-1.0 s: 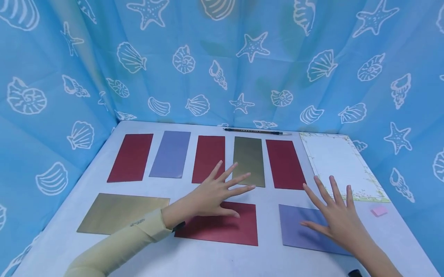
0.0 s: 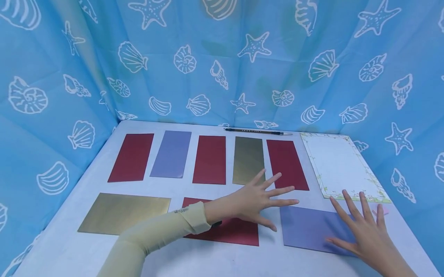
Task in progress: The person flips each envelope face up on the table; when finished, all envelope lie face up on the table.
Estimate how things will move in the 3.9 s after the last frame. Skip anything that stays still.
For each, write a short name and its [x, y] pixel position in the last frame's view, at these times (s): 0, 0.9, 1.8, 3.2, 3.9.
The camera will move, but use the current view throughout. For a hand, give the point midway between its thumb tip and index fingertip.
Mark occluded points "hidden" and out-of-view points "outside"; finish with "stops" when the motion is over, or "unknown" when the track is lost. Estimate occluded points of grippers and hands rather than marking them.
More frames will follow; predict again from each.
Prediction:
purple envelope: [321, 230] [321, 230] [322, 231] [326, 214] [327, 210]
right hand: [326, 217] [339, 228] [342, 239] [353, 217] [362, 204]

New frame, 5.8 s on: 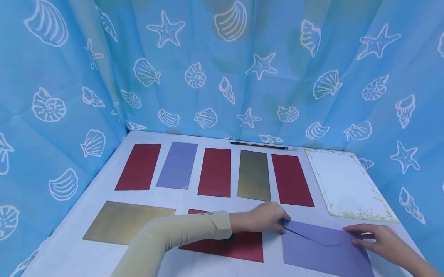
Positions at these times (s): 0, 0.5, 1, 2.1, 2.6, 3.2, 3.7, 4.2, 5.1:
left hand: [289, 223] [289, 223] [288, 234] [286, 236] [287, 236] [264, 233] [236, 235] [217, 235] [198, 234]
right hand: [345, 234] [346, 234] [342, 240] [339, 243] [339, 243] [331, 235] [319, 231] [302, 227] [261, 239]

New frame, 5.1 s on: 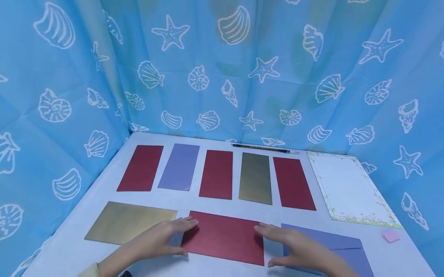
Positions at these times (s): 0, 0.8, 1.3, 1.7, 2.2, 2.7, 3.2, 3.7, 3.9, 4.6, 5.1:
red envelope: [224, 237] [224, 237] [224, 238] [225, 238] [225, 237] [224, 230] [223, 224] [221, 223] [222, 225] [223, 233] [223, 231]
left hand: [199, 235] [198, 235] [198, 238] [198, 239] [197, 239] [194, 233] [192, 225] [189, 219] [189, 218] [192, 216] [194, 212]
right hand: [262, 242] [253, 247] [253, 247] [254, 246] [257, 244] [258, 235] [260, 225] [258, 219] [261, 218] [259, 220] [258, 216]

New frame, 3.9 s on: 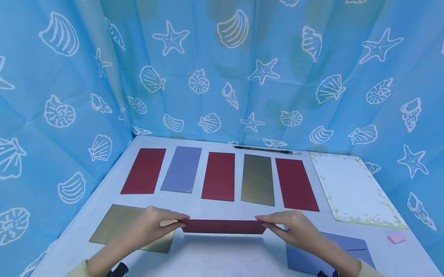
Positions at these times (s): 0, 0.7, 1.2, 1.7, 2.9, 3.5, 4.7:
red envelope: [223, 226] [225, 234] [225, 232] [225, 232] [225, 236] stops
left hand: [191, 219] [194, 218] [196, 214] [198, 209] [203, 210] [198, 237] [189, 234]
right hand: [263, 219] [261, 221] [260, 218] [259, 216] [257, 218] [257, 239] [247, 230]

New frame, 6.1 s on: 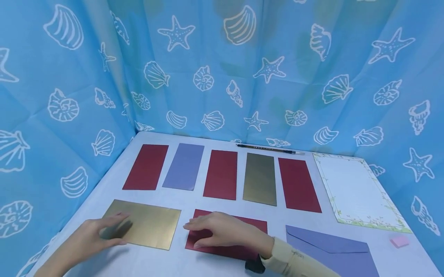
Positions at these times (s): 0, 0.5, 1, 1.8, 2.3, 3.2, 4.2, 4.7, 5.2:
gold envelope: [139, 223] [139, 223] [139, 223] [138, 225] [137, 226] [136, 225] [136, 215] [135, 214] [135, 219]
left hand: [137, 226] [121, 223] [118, 222] [118, 221] [115, 224] [112, 217] [111, 209] [109, 201] [110, 203]
right hand: [194, 233] [174, 231] [162, 230] [164, 238] [165, 239] [166, 238] [171, 221] [171, 211] [171, 210]

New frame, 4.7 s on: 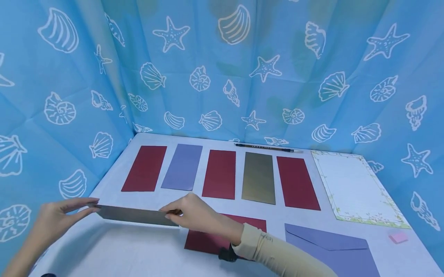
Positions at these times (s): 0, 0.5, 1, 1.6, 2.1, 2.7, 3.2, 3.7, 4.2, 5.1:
gold envelope: [133, 215] [133, 221] [136, 218] [138, 220] [139, 221] [140, 223] stops
left hand: [107, 203] [108, 205] [112, 201] [118, 200] [122, 202] [126, 206] [126, 206] [124, 215] [131, 227] [127, 221]
right hand: [169, 212] [169, 211] [171, 204] [174, 202] [176, 203] [177, 207] [179, 207] [182, 215] [180, 228] [181, 220]

